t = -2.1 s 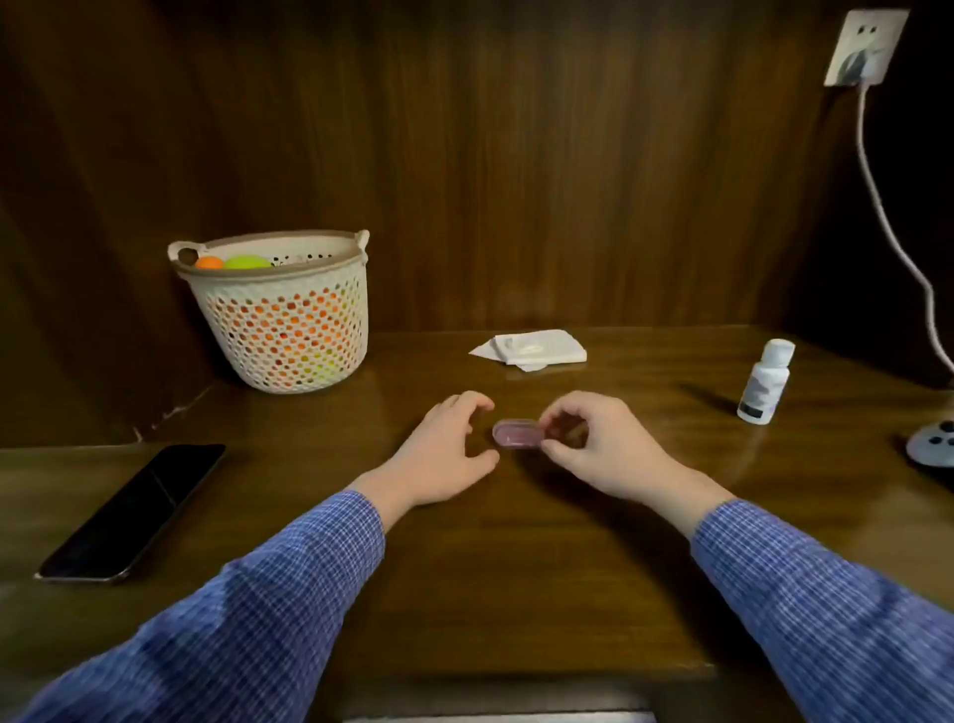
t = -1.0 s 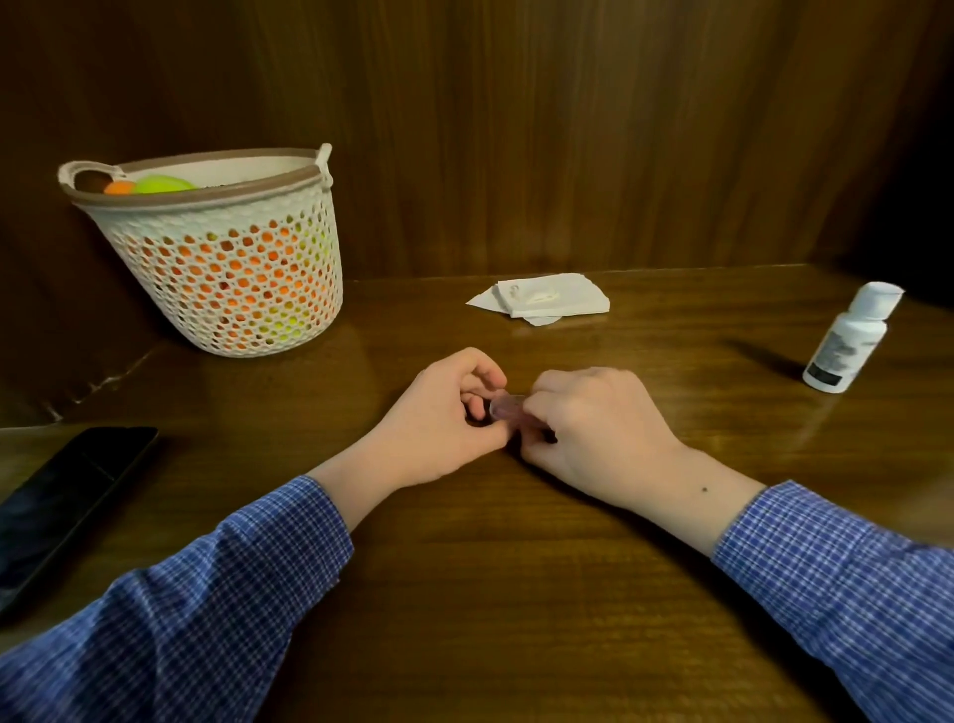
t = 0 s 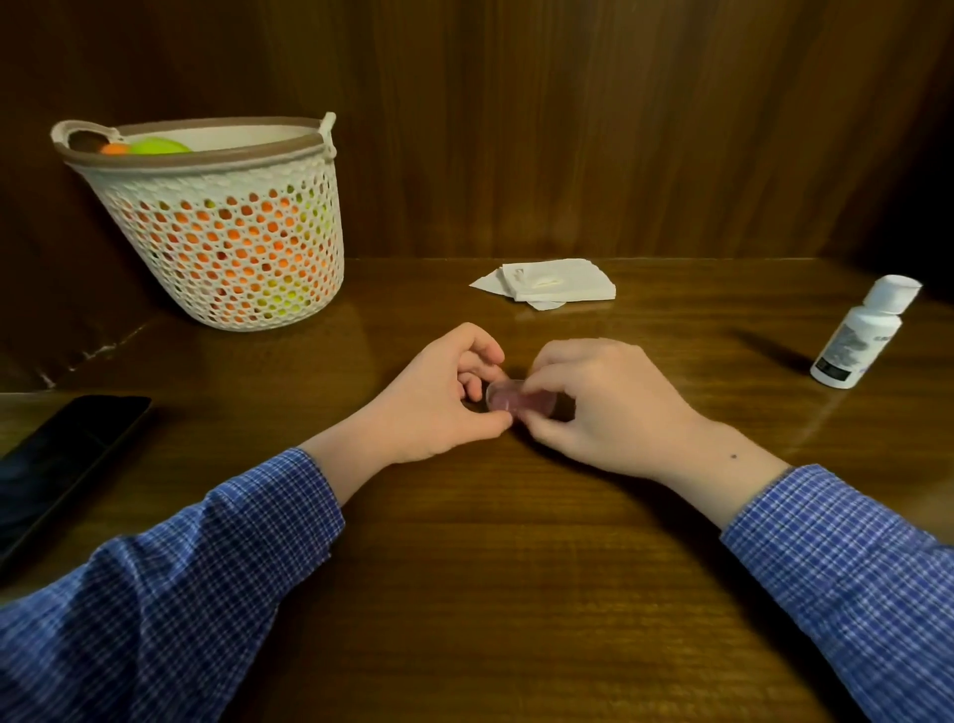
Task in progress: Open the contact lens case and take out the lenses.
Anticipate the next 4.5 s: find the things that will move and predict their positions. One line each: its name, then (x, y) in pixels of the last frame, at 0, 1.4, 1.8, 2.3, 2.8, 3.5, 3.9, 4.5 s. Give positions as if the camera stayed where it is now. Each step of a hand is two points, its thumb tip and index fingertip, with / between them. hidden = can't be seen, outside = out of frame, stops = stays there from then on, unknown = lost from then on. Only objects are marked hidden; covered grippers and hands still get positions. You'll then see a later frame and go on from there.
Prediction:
clear plastic hinged box: (519, 397) (520, 382) (521, 380) (520, 379) (499, 382) (498, 378) (488, 375) (459, 368)
clear two-well contact lens case: (520, 400) (523, 403) (521, 403) (521, 402) (536, 442) stops
pink lens case cap: (538, 398) (533, 402) (533, 400) (531, 401) (552, 440) stops
pink lens case cap: (505, 398) (508, 401) (505, 399) (505, 397) (520, 439) stops
left hand: (513, 420)/(507, 362) (521, 418)/(507, 345) (518, 416)/(509, 346) (517, 414)/(511, 350) (494, 401)/(500, 359) (491, 374)/(498, 374) (482, 371)/(489, 369) (498, 376)/(505, 365)
right hand: (511, 413)/(514, 406) (523, 396)/(526, 397) (522, 400)/(529, 396) (525, 399)/(531, 394) (541, 426)/(540, 423) (540, 387)/(504, 374) (539, 385)/(495, 372) (533, 415)/(537, 413)

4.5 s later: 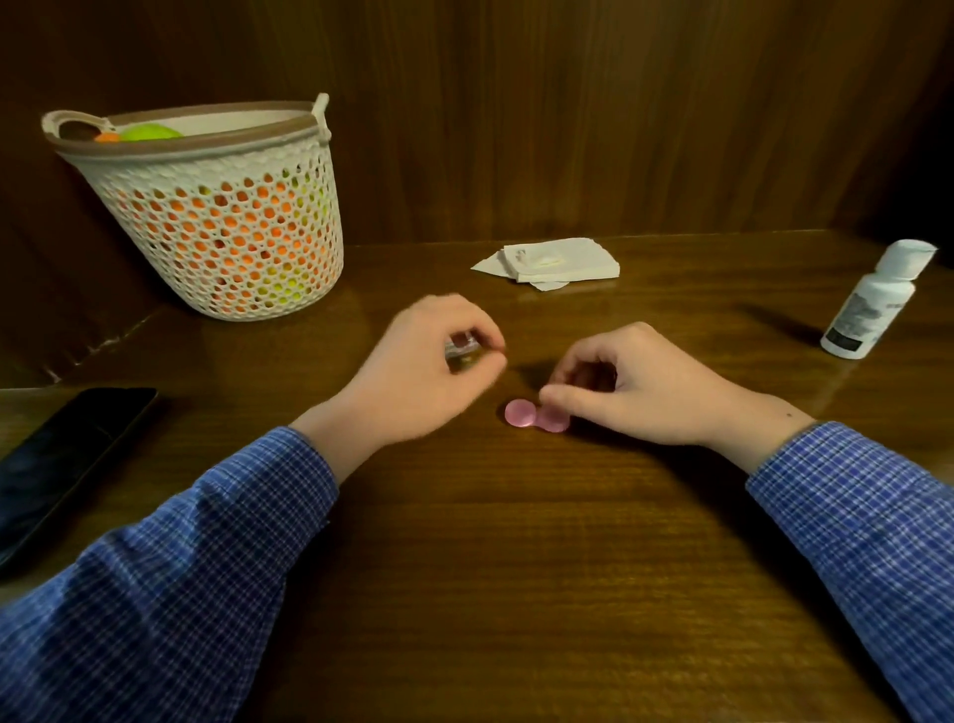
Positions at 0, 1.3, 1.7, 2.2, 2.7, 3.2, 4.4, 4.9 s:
left hand: (502, 355)/(509, 345) (523, 426)/(536, 411) stops
right hand: (539, 393)/(542, 392) (525, 434)/(527, 424) (522, 424)/(522, 390) (537, 426)/(522, 377) (530, 427)/(521, 376) (533, 428)/(518, 369) (536, 427)/(526, 379) (544, 431)/(535, 387)

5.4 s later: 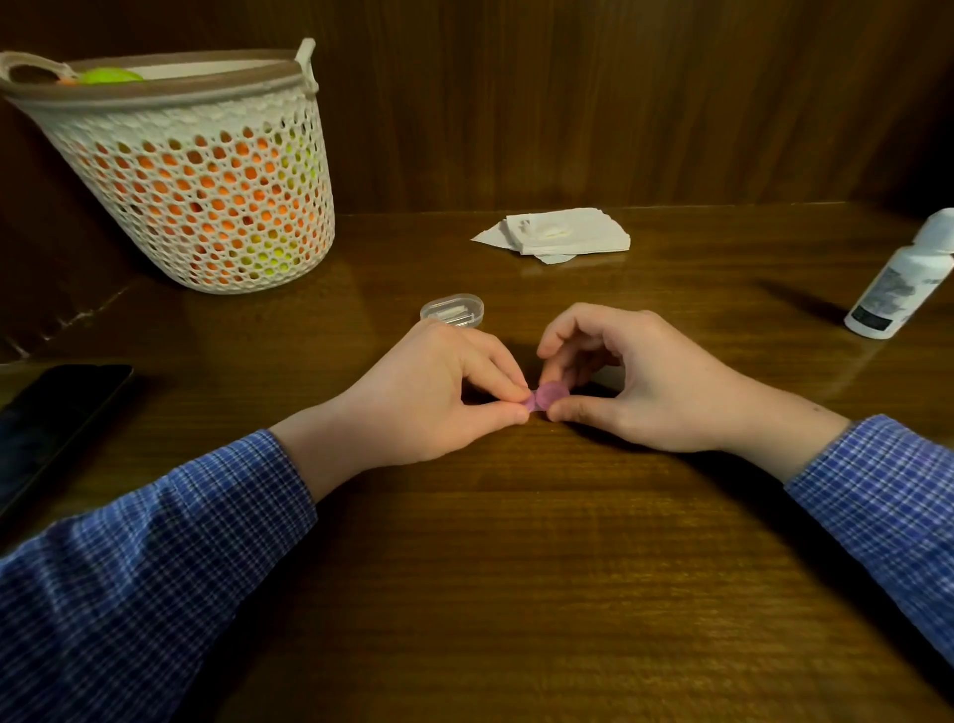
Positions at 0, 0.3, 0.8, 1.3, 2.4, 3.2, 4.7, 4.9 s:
pink lens case cap: (552, 395) (552, 396) (553, 397) (551, 396) (552, 394) (574, 345) (565, 360) hidden
left hand: (525, 407)/(541, 397) (524, 406)/(540, 396) (524, 407)/(541, 395) (524, 407)/(541, 395) (523, 407)/(540, 395) (525, 406)/(540, 391) (508, 419)/(537, 336) (510, 410)/(530, 345)
right hand: (546, 411)/(537, 354) (543, 413)/(531, 357) (546, 410)/(530, 356) (545, 409)/(527, 359) (537, 409)/(528, 355) (575, 362)/(566, 336) (553, 396)/(555, 354) (551, 396)/(542, 357)

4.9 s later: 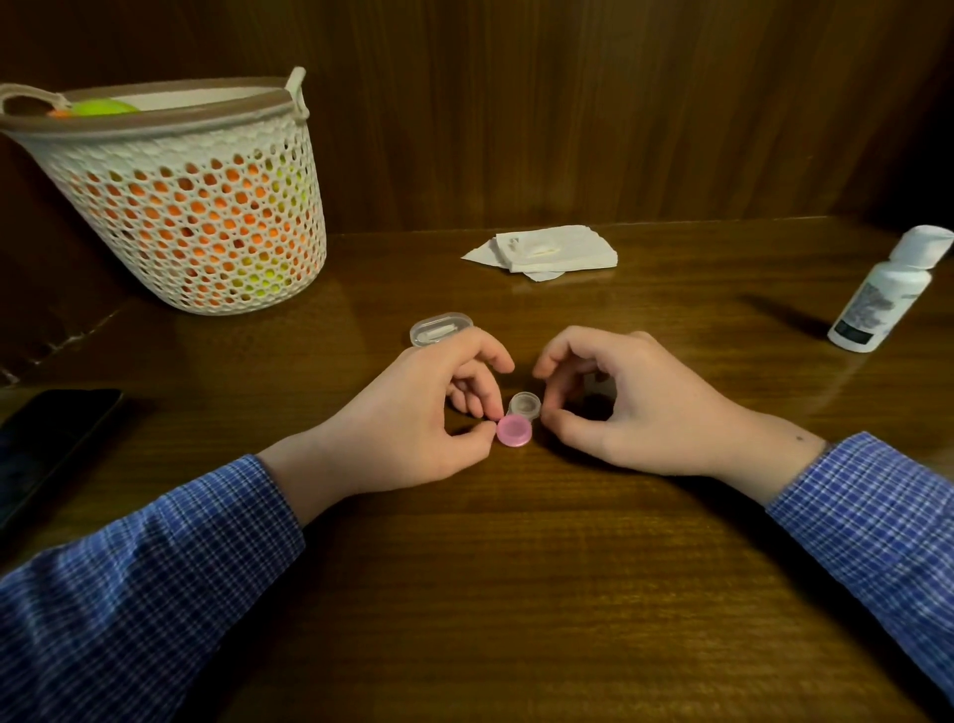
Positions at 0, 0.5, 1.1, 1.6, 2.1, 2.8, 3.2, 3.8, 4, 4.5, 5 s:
pink lens case cap: (514, 431) (536, 422) stops
left hand: (499, 429)/(517, 365) (519, 429)/(511, 373) (514, 437)/(523, 365) (516, 436)/(522, 376) (516, 438)/(523, 388) stops
right hand: (539, 415)/(530, 377) (516, 440)/(512, 376) (519, 433)/(517, 398) (514, 439)/(520, 426) (520, 441)/(531, 430) (523, 438)/(520, 428) (523, 428)/(514, 383) (527, 432)/(508, 377) (521, 434)/(510, 376) (525, 439)/(509, 373) (527, 439)/(510, 377)

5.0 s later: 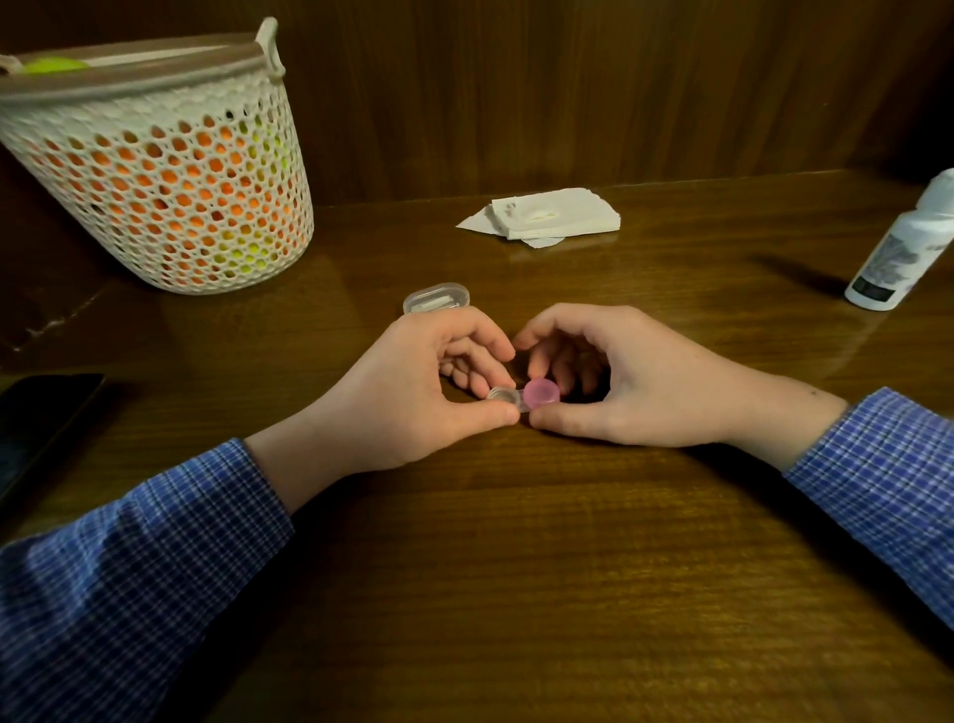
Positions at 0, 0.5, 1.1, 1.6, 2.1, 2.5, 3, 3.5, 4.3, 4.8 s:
pink lens case cap: (541, 394) (541, 394) (541, 393) (540, 392) (540, 393) (540, 391) (542, 392) (541, 392) (567, 332) (600, 344)
right hand: (528, 412)/(509, 347) (531, 410)/(511, 347) (527, 412)/(512, 345) (523, 416)/(509, 344) (523, 416)/(507, 341) (523, 415)/(508, 343) (536, 408)/(507, 349) (538, 406)/(511, 348) (568, 351)/(544, 330) (591, 350)/(596, 334)

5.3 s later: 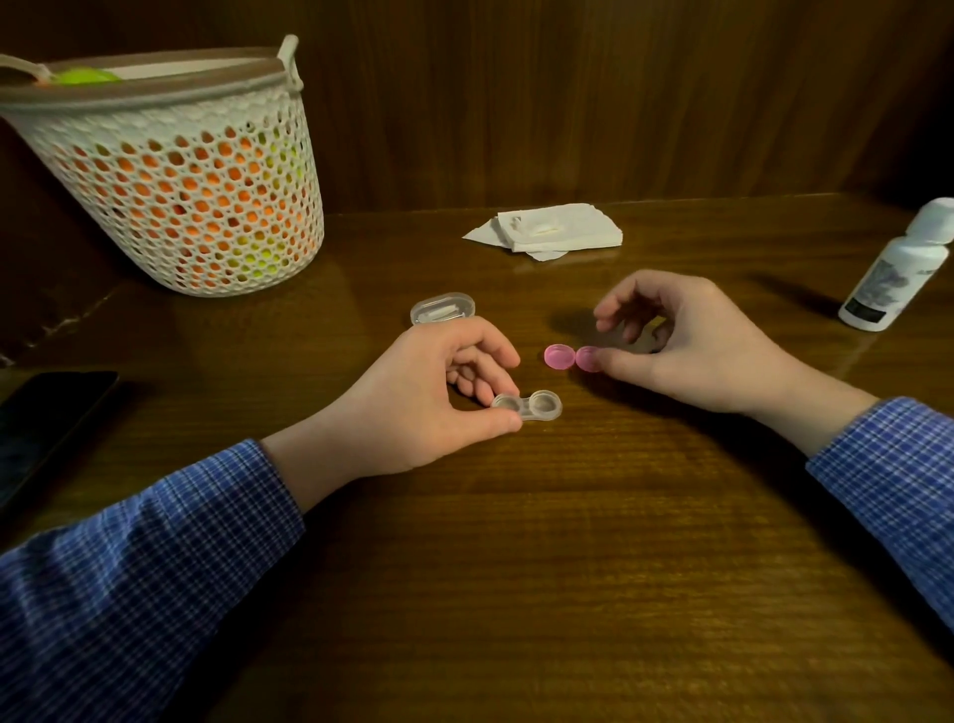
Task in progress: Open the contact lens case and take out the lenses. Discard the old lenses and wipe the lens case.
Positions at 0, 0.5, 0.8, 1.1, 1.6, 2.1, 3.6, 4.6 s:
clear two-well contact lens case: (528, 405) (526, 408) (516, 398) (418, 412) outside hidden outside (476, 429)
left hand: (518, 419)/(522, 363) (522, 420)/(526, 362) (512, 413)/(512, 350) (415, 435)/(393, 349) unknown
right hand: (582, 355)/(592, 318) (534, 425)/(523, 353) (528, 409)/(518, 329) (435, 424)/(417, 313) unknown

